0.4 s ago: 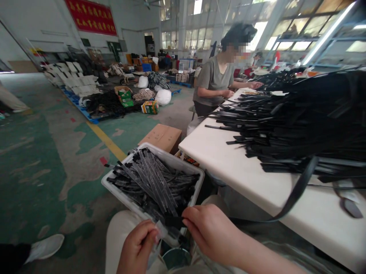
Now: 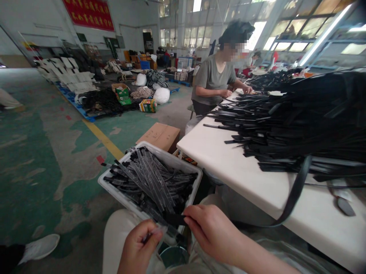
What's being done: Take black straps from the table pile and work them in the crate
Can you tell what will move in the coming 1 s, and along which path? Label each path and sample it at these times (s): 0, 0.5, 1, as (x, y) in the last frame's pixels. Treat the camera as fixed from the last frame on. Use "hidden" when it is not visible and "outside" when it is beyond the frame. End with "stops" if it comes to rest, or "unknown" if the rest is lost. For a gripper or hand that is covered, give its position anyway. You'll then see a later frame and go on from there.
long black strap: (284, 215) (284, 212) (288, 206)

